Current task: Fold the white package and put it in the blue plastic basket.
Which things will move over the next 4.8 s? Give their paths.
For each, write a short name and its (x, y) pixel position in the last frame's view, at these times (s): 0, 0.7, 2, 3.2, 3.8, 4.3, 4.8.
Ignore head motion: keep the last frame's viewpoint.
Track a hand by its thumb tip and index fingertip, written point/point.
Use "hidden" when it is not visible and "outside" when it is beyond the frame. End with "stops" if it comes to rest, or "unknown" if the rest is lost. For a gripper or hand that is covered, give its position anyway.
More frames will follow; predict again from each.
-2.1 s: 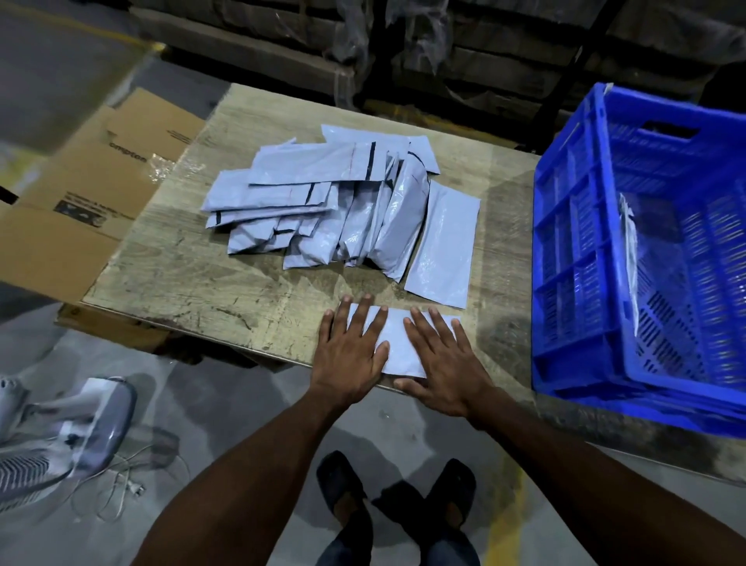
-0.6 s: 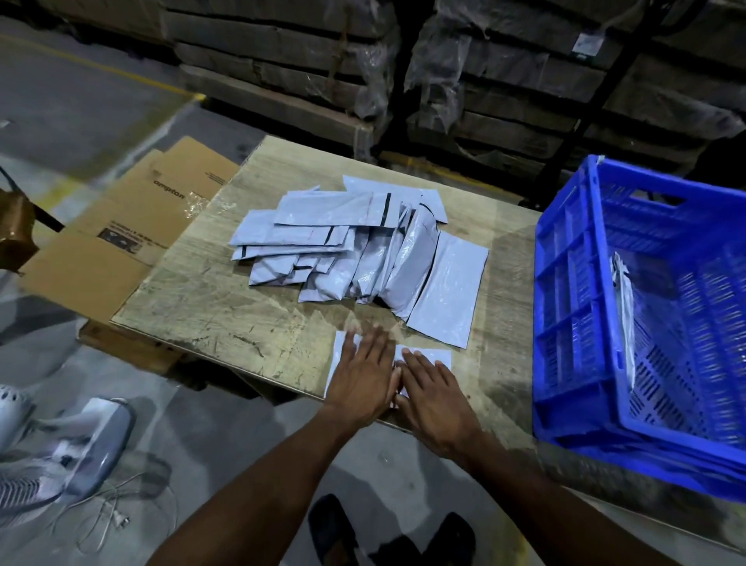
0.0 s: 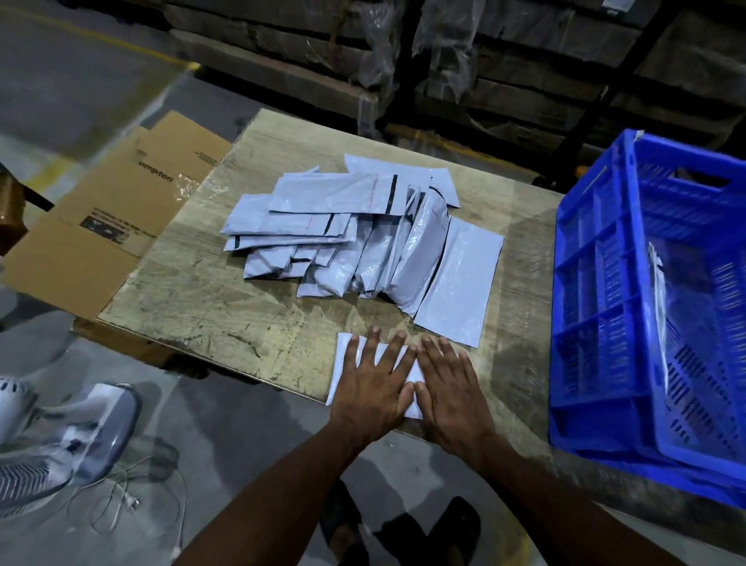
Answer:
white plastic mailer package: (394, 376) (400, 378) (397, 375) (405, 379) (410, 375) (461, 336) (721, 205)
left hand: (409, 383)/(407, 349) (391, 373)/(384, 338) (394, 375)/(380, 335) (398, 403)/(402, 357) (354, 377)/(392, 341) (403, 389)/(389, 343) (506, 398)/(497, 345)
right hand: (422, 381)/(422, 346) (412, 386)/(410, 353) (407, 384)/(403, 352) (413, 419)/(420, 365) (422, 426)/(401, 418) (484, 378)/(465, 350) (736, 256)/(719, 210)

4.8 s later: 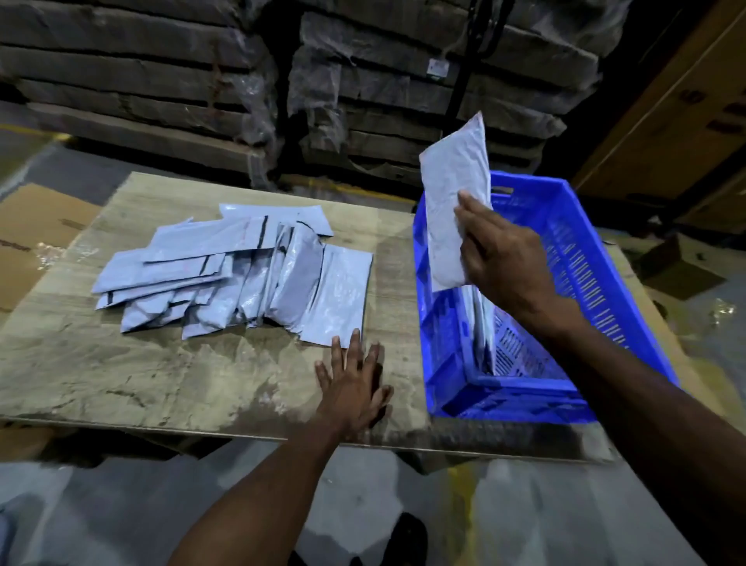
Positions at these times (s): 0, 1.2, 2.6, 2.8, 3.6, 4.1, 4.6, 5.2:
white plastic mailer package: (456, 204) (495, 298) stops
white plastic mailer package: (339, 295) (339, 295) (333, 333) (333, 326) (295, 377) stops
left hand: (386, 387)/(373, 344) (393, 378)/(376, 342) (289, 417)/(279, 393) (335, 378)/(321, 350) (262, 406)/(261, 381) (300, 385)/(296, 356) stops
right hand: (469, 236)/(456, 208) (494, 317)/(486, 296) (342, 352)/(333, 331) (350, 349)/(344, 334) (311, 390)/(319, 372) (314, 379)/(312, 353) stops

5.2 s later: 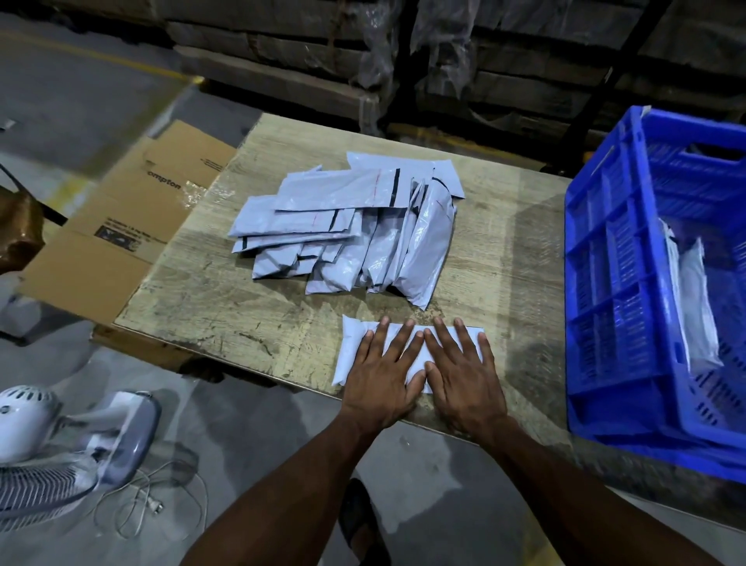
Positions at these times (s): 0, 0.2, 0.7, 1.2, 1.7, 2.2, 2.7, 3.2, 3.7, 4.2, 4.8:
left hand: (422, 366)/(417, 333) (419, 370)/(404, 328) (417, 375)/(387, 324) (397, 365)/(370, 321) (371, 361)/(351, 319) (369, 361)/(351, 321) (371, 361)/(351, 318) (435, 353)/(429, 328) (375, 366)/(367, 325) (376, 367)/(367, 326) (376, 365)/(365, 320)
right hand: (434, 364)/(431, 333) (434, 365)/(432, 333) (433, 363)/(433, 332) (433, 364)/(433, 333) (433, 363)/(432, 332) (383, 365)/(385, 340) (445, 373)/(459, 336) (448, 375)/(459, 338) (445, 376)/(459, 338) (390, 376)/(390, 342) (433, 390)/(426, 353)

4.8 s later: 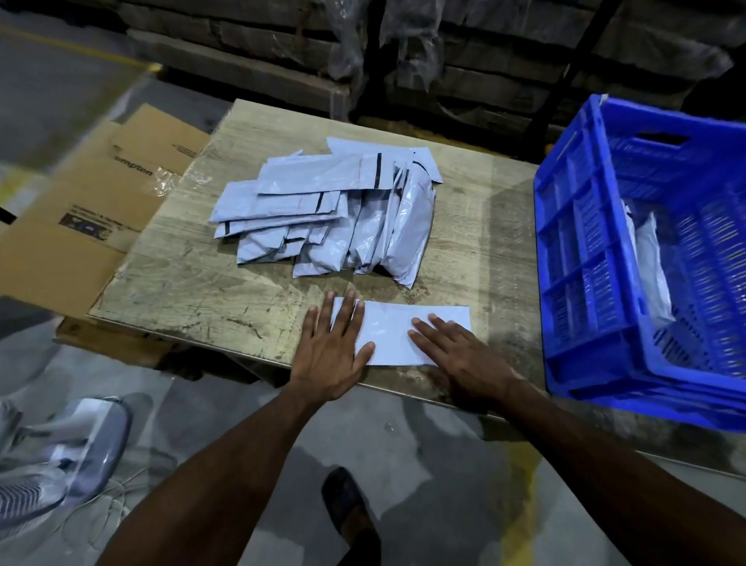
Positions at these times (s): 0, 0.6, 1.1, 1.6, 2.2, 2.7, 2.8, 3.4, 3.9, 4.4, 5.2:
white plastic mailer package: (399, 334) (381, 334) (415, 322) (397, 347) (397, 345) (398, 345) (399, 346) (400, 341) (397, 326) (418, 295) (718, 158)
left hand: (368, 343)/(354, 301) (345, 342)/(354, 322) (365, 339)/(361, 304) (398, 344)/(397, 322) (387, 355)/(385, 321) (373, 356)/(364, 318) (373, 357)/(363, 319) (373, 347)/(369, 310) (362, 345)/(381, 320) (372, 343)/(351, 294) (478, 363)/(454, 344)
right hand: (423, 363)/(415, 330) (420, 375)/(400, 366) (471, 330)/(442, 321) (408, 359)/(402, 331) (415, 359)/(422, 323) (409, 359)/(418, 319) (389, 365)/(389, 325) (408, 372)/(410, 369) (404, 371)/(389, 366) (448, 341)/(441, 337) (718, 181)/(705, 164)

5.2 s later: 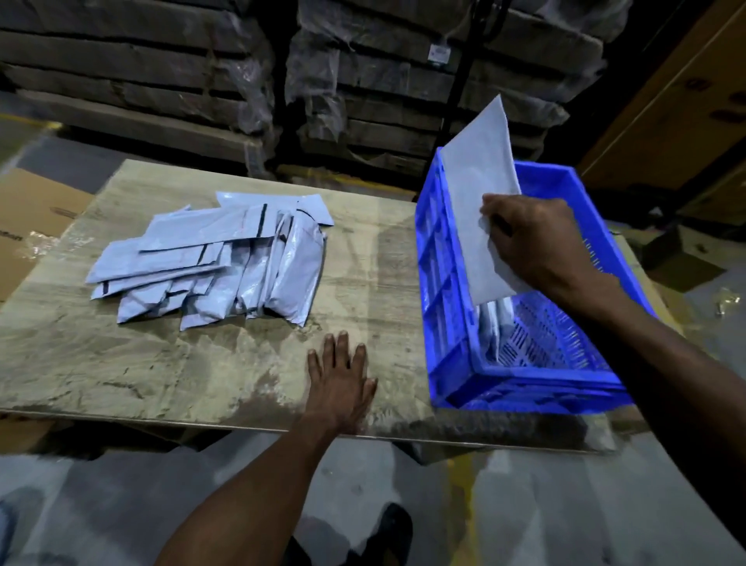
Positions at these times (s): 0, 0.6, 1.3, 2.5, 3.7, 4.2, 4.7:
white plastic mailer package: (484, 201) (530, 276) (522, 285) (492, 284) stops
white plastic mailer package: (297, 267) (297, 267) (297, 267) (293, 266) (281, 369) (293, 370) (293, 376)
left hand: (368, 388)/(352, 374) (394, 366)/(380, 335) (393, 366)/(379, 334) (288, 352)/(256, 315) (226, 408)/(240, 355) (283, 370)/(282, 353) (284, 371)/(277, 336)
right hand: (493, 217)/(487, 204) (535, 295)/(531, 294) (516, 287)/(510, 280) (327, 269)/(284, 261) (292, 370)/(298, 343) (298, 365)/(301, 345) (297, 370)/(299, 339)

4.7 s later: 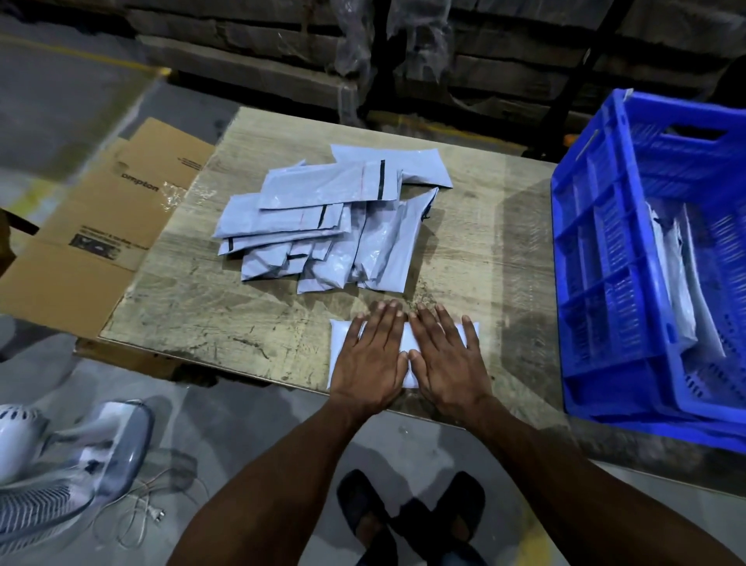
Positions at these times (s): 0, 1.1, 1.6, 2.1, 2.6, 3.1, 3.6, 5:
left hand: (401, 350)/(394, 311) (401, 354)/(397, 320) (396, 362)/(377, 318) (392, 366)/(371, 322) (401, 353)/(400, 328) (400, 354)/(398, 323) (393, 366)/(372, 326) (354, 376)/(369, 342)
right hand: (416, 351)/(417, 316) (415, 353)/(415, 324) (415, 353)/(415, 325) (422, 357)/(429, 320) (420, 351)/(418, 324) (415, 355)/(413, 326) (422, 364)/(423, 329) (437, 392)/(409, 361)

